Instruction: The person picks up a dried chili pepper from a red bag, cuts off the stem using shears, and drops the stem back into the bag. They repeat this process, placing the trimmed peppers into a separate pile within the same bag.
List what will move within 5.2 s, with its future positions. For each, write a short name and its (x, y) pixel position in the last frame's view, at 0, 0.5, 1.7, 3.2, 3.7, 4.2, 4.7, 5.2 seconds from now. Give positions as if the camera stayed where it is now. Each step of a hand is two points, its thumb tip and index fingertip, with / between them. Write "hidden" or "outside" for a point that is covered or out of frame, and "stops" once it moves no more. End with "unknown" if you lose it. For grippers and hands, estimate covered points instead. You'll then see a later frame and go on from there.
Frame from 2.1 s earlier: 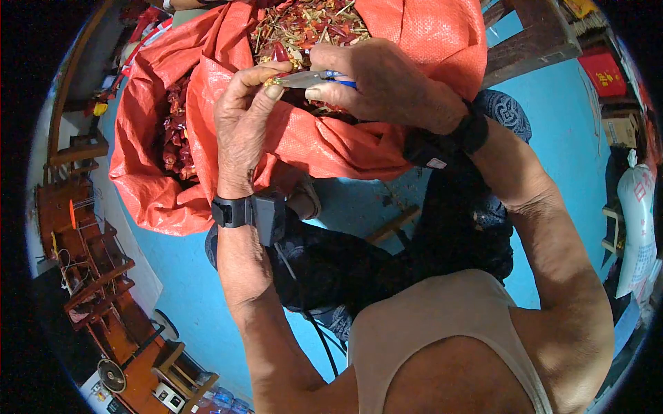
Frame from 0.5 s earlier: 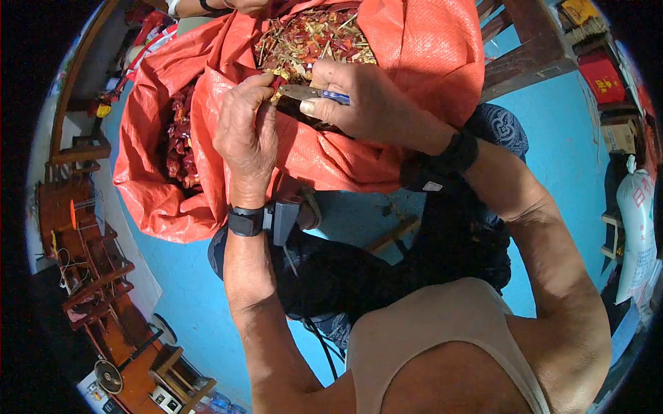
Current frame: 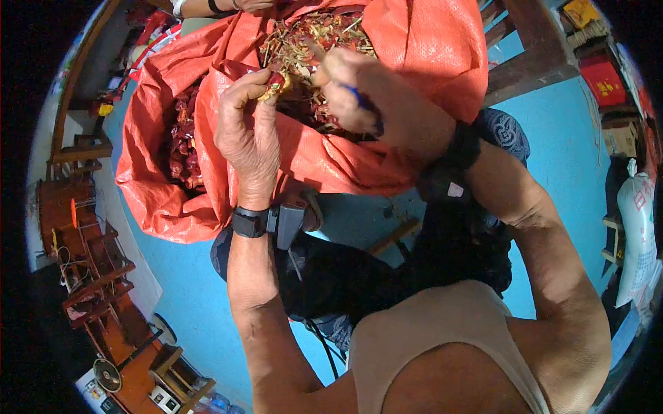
blue-handled shears: (340, 81) (371, 51) (394, 21) (374, 28) (365, 33) (357, 39) (332, 77) (353, 59)
dried red chili pepper: hidden hidden hidden hidden hidden (295, 89) (309, 96) (293, 86)
left hand: (269, 91)/(262, 85) (227, 91)/(217, 77) (354, 94)/(347, 92) (287, 124)/(275, 125) (284, 111)/(278, 96) (288, 83)/(301, 73) (300, 88)/(314, 81) (284, 85)/(292, 68)
right hand: (330, 71)/(328, 95) (358, 23)/(347, 43) (369, 20)/(357, 40) (352, 39)/(355, 57) (345, 48)/(357, 69) (337, 51)/(351, 70) (327, 88)/(325, 75) (328, 68)/(340, 65)

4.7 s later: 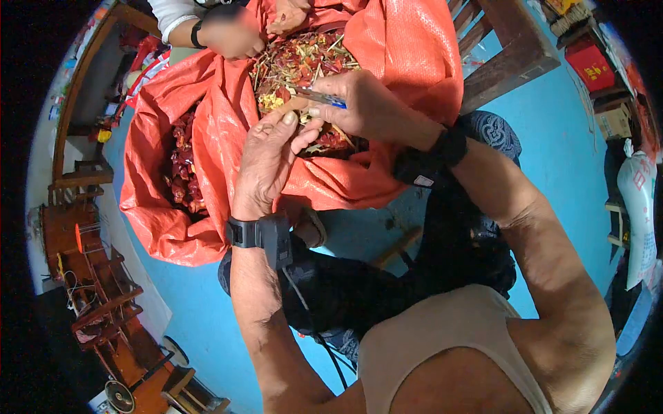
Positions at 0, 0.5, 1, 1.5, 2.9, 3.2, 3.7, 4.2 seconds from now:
blue-handled shears: (320, 97) (338, 78) (320, 100) (337, 83) (343, 67) (336, 86) (368, 41) (362, 48)
dried red chili pepper: (300, 118) (284, 109) (299, 112) (280, 102) (299, 105) (299, 107) (278, 113) hidden
left hand: (290, 111)/(304, 102) (275, 109)/(282, 91) (302, 113)/(301, 103) (270, 111)/(272, 97) (292, 105)/(292, 99) (302, 108)/(299, 100) (276, 117)/(268, 104) (187, 123)/(173, 115)
right hand: (316, 109)/(313, 96) (315, 89)/(327, 85) (308, 106)/(319, 90) (315, 96)/(317, 93) (313, 91)/(326, 101) (308, 98)/(309, 97) (338, 53)/(331, 71) (333, 71)/(329, 70)

